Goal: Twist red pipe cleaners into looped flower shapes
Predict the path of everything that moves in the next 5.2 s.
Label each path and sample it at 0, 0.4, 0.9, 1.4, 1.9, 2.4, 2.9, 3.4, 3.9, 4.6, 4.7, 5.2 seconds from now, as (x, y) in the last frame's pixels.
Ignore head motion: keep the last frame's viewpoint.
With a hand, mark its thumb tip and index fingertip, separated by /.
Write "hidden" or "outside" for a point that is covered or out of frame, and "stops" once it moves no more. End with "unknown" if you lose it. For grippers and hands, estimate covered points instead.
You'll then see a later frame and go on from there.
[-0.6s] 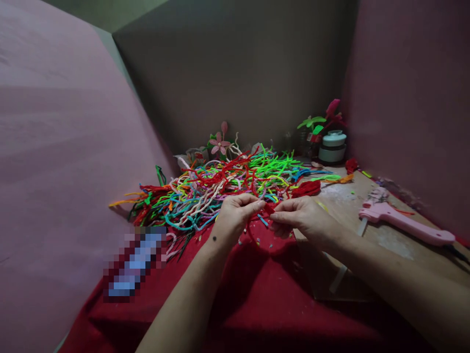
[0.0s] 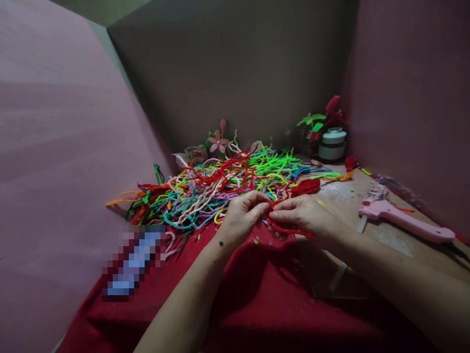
red pipe cleaner loop piece: (270, 212) (269, 212) (268, 208) (264, 209) (272, 217) (281, 205) (289, 201) (288, 202) (279, 197) (274, 203) (274, 203) (278, 199)
left hand: (271, 205)/(272, 206) (268, 202)/(266, 206) (266, 196)/(267, 202) (264, 196)/(265, 204) (276, 204)/(275, 211) (286, 215)/(279, 221) (282, 208)/(286, 201) (285, 219)/(294, 218) (272, 211)/(278, 207) (268, 220)/(274, 222) (268, 221)/(275, 223) (273, 213)/(279, 210)
right hand: (268, 218)/(274, 225) (267, 224)/(271, 231) (266, 215)/(270, 226) (262, 222)/(264, 226) (267, 215)/(277, 226) (277, 200)/(278, 207) (288, 190)/(290, 189) (285, 194)/(285, 194) (279, 199)/(285, 208) (275, 210)/(283, 218) stops

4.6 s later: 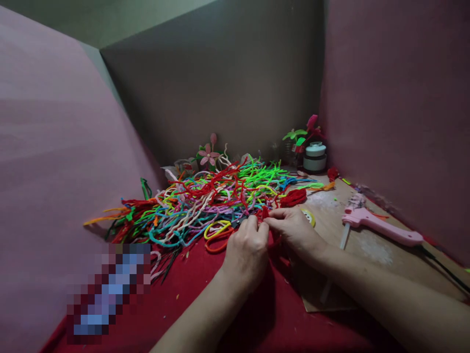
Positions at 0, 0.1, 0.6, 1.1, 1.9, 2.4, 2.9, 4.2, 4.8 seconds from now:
left hand: (258, 233)/(264, 235) (259, 235)/(265, 236) (263, 226)/(268, 222) (267, 223)/(259, 226) (265, 232)/(265, 206) (268, 223)/(266, 223) (270, 222)/(266, 228) (264, 223)/(262, 222) (259, 226)/(261, 224)
right hand: (265, 222)/(273, 230) (265, 225)/(273, 231) (265, 221)/(272, 228) (266, 222)/(270, 228) (269, 208)/(272, 210) (267, 212)/(272, 219) (269, 205)/(272, 218) (262, 218)/(265, 223) (268, 222)/(266, 229)

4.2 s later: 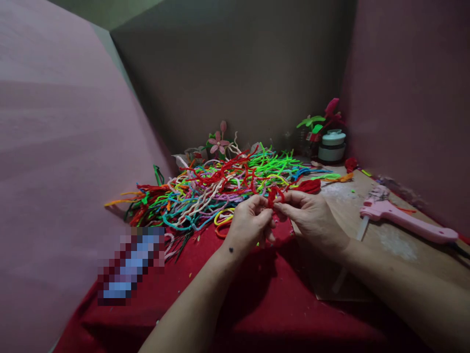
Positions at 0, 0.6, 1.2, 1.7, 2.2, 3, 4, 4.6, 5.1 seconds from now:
left hand: (276, 211)/(274, 209) (270, 213)/(273, 211) (268, 212)/(272, 210) (273, 213)/(276, 212) (269, 211)/(270, 209) (279, 207)/(274, 208) (278, 211)/(276, 207) (275, 205)/(273, 204) (277, 212)/(281, 220)

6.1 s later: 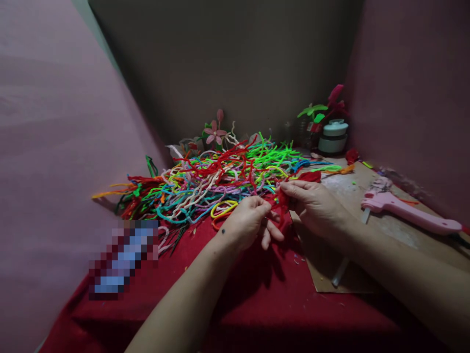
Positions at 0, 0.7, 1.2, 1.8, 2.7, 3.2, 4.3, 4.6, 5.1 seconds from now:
red pipe cleaner loop piece: (281, 204) (275, 194) (279, 195) (273, 193) (269, 198) (265, 200) (269, 207) stops
left hand: (273, 207)/(274, 212) (278, 205)/(276, 211) (275, 203)/(274, 207) (273, 195)/(267, 200) (274, 202)/(274, 191) (274, 203)/(269, 207) (268, 199)/(266, 204) stops
right hand: (280, 186)/(283, 194) (275, 193)/(277, 198) (276, 201)/(278, 207) (273, 196)/(276, 205) (271, 215)/(274, 218) (267, 216)/(270, 223) (267, 222)/(280, 230) stops

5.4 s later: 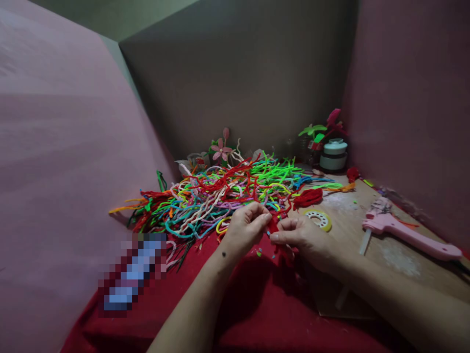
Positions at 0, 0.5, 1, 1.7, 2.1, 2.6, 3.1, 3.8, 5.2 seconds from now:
red pipe cleaner loop piece: (273, 226) (279, 215) (281, 208) (287, 209) (280, 208) (272, 215) (271, 217) (279, 212) (275, 224)
left hand: (274, 216)/(270, 220) (282, 227)/(273, 233) (265, 208)/(267, 217) (295, 226)/(288, 226) (277, 214)/(271, 214) (278, 219)/(278, 226) (277, 218)/(278, 223) (277, 219)/(273, 222) (278, 224)/(275, 229)
right hand: (271, 239)/(283, 248) (276, 218)/(284, 230) (277, 212)/(289, 223) (280, 200)/(285, 209) (277, 211)/(281, 219) (275, 227)/(279, 236) (275, 230)/(280, 240) (279, 218)/(280, 219) (279, 213)/(285, 229)

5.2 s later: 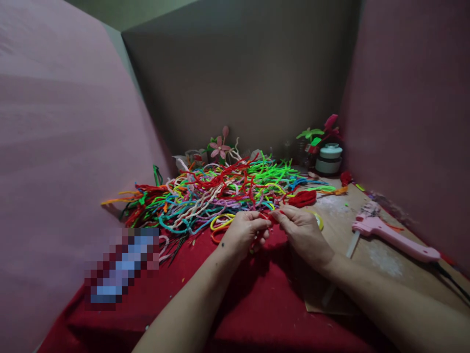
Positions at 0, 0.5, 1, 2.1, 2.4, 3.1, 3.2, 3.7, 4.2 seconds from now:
red pipe cleaner loop piece: (269, 222) (269, 217) (270, 218) (271, 217) (277, 221) (258, 234) (258, 233) (275, 214) (279, 208)
left hand: (272, 222)/(269, 227) (273, 223)/(269, 229) (275, 222)/(269, 221) (269, 224)/(269, 230) (275, 228)/(272, 228) (265, 216)/(271, 236) (265, 214)/(272, 238) (269, 223)/(273, 227) (269, 217)/(270, 227)
right hand: (274, 211)/(278, 227) (271, 217)/(270, 222) (269, 223)/(270, 231) (276, 220)/(278, 229) (277, 221)/(283, 225) (271, 225)/(266, 229) (272, 223)/(267, 226) (273, 216)/(275, 217) (276, 207)/(282, 214)

